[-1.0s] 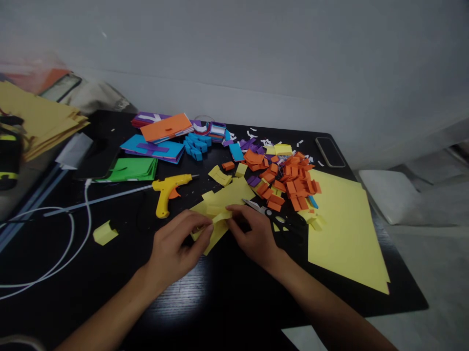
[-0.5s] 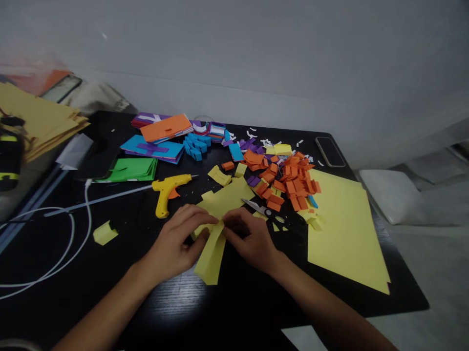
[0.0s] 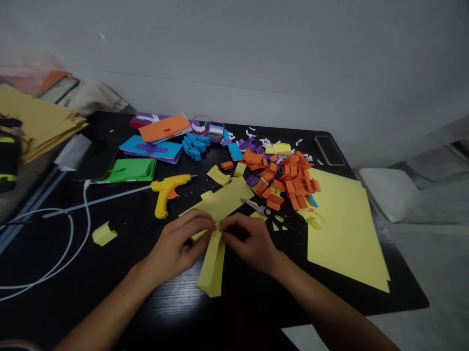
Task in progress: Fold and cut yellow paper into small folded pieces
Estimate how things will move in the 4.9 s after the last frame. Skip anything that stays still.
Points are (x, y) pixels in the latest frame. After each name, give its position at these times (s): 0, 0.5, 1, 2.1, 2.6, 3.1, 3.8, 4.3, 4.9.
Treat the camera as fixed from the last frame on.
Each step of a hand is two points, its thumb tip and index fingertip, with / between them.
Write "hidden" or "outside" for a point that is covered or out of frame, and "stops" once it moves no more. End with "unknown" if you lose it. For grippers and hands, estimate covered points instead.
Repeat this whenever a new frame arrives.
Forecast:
creased yellow paper strip: (214, 253) (212, 252) (209, 251) (215, 252) (215, 252) (221, 259) (222, 257) stops
left hand: (209, 231)/(217, 231) (212, 231)/(217, 231) (216, 232)/(216, 230) (214, 233)/(216, 232) (214, 232)/(215, 233) (209, 244)/(226, 238) (213, 241)/(218, 238) stops

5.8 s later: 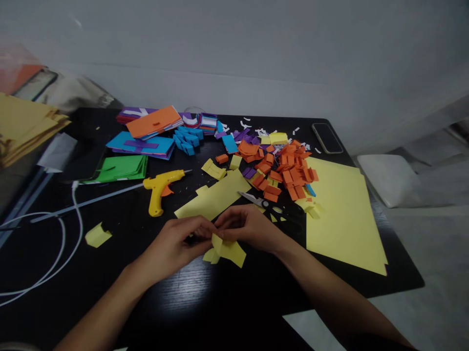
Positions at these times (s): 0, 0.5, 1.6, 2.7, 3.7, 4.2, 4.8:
creased yellow paper strip: (222, 248) (222, 249) (220, 248) (223, 254) (224, 258) (226, 258) (225, 253)
left hand: (213, 239)/(217, 237) (211, 236)/(215, 235) (210, 237)/(216, 233) (211, 238)/(215, 234) (213, 244)/(217, 243) (215, 245)/(215, 237) (213, 226)/(211, 235)
right hand: (215, 238)/(215, 228) (218, 234)/(214, 224) (219, 229)/(214, 227) (216, 234)/(216, 233) (216, 244)/(214, 243) (215, 245)/(214, 239) (219, 230)/(215, 234)

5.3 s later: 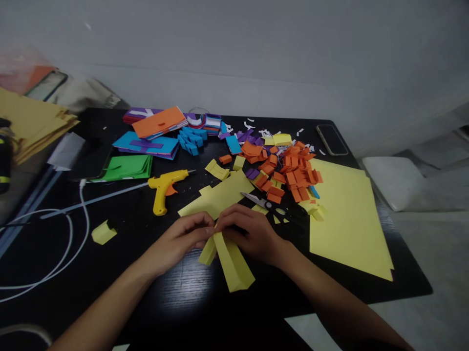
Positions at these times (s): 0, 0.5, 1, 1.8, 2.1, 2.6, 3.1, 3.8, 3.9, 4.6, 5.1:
creased yellow paper strip: (228, 254) (227, 252) (220, 255) (207, 238) (214, 243) (212, 243) (216, 245) (220, 239) (217, 242) (226, 255) (227, 256)
left hand: (217, 228)/(214, 235) (217, 230)/(213, 235) (212, 242)/(228, 231) (210, 234)/(214, 224) (210, 227)/(210, 224) (208, 225)/(209, 223) (209, 227)/(209, 228) (210, 231)/(214, 224) (210, 232)/(215, 224) (212, 237)/(221, 233) (212, 237)/(223, 234)
right hand: (220, 228)/(216, 233) (221, 229)/(218, 230) (220, 236)/(222, 221) (224, 233)/(217, 227) (218, 237)/(217, 227) (219, 235)/(215, 225) (222, 231)/(217, 227) (220, 234)/(218, 226) (221, 234)/(218, 227) (221, 232)/(218, 234) (220, 232)/(218, 235)

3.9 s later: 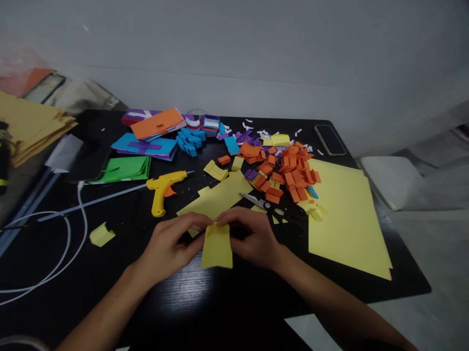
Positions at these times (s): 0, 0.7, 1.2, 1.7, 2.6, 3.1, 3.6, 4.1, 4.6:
creased yellow paper strip: (216, 243) (225, 255) (226, 256) (223, 257) (225, 263) (218, 249) stops
left hand: (209, 233)/(214, 225) (211, 238)/(220, 234) (211, 238)/(222, 235) (210, 238)/(217, 238) (212, 242)/(220, 240) (215, 225)/(215, 230) (216, 221)/(213, 232) (217, 221)/(215, 230) (219, 226)/(219, 229)
right hand: (220, 235)/(216, 228) (219, 233)/(217, 235) (219, 233)/(217, 236) (221, 237)/(217, 237) (215, 247)/(217, 242) (221, 225)/(213, 218) (223, 226)/(216, 230) (223, 226)/(218, 230) (225, 226)/(217, 226)

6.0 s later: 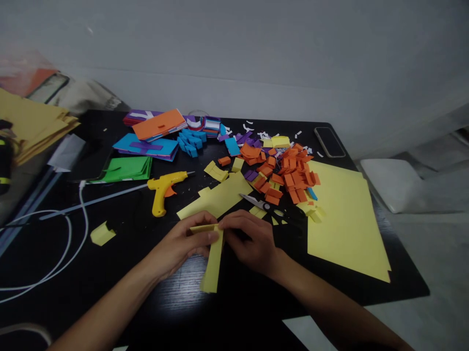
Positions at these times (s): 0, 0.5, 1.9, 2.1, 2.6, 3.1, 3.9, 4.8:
creased yellow paper strip: (213, 248) (209, 248) (200, 240) (201, 242) (201, 240) (201, 240) (206, 242) (223, 245)
left hand: (221, 233)/(217, 230) (222, 230)/(216, 233) (216, 219)/(214, 226) (216, 220)/(214, 227) (216, 218)/(215, 222) (217, 218)/(217, 224) (205, 217)/(210, 213) (213, 234)/(218, 220)
right hand: (225, 228)/(217, 231) (222, 227)/(217, 226) (218, 230)/(215, 219) (218, 228)/(216, 219) (216, 227)/(216, 218) (219, 224)/(215, 217) (219, 220)/(216, 215) (221, 216)/(223, 214)

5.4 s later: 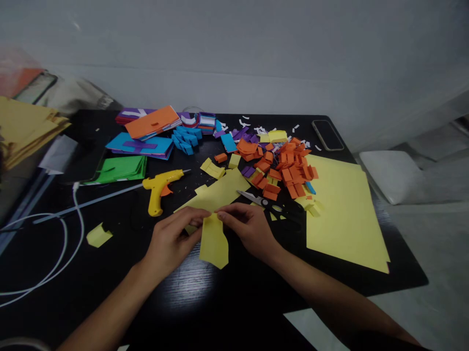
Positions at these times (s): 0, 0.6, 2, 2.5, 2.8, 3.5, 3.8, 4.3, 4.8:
creased yellow paper strip: (213, 238) (210, 239) (210, 248) (207, 245) (209, 243) (213, 246) (214, 249) stops
left hand: (209, 226)/(212, 218) (210, 229)/(215, 220) (209, 230)/(209, 228) (206, 226)/(211, 221) (204, 220)/(206, 217) (206, 225)/(209, 220) (207, 227)/(208, 221) (205, 228)/(212, 220) (208, 234)/(214, 225)
right hand: (216, 214)/(214, 215) (215, 216)/(215, 218) (212, 224)/(210, 225) (212, 222)/(210, 221) (212, 221)/(210, 221) (211, 225)/(209, 224) stops

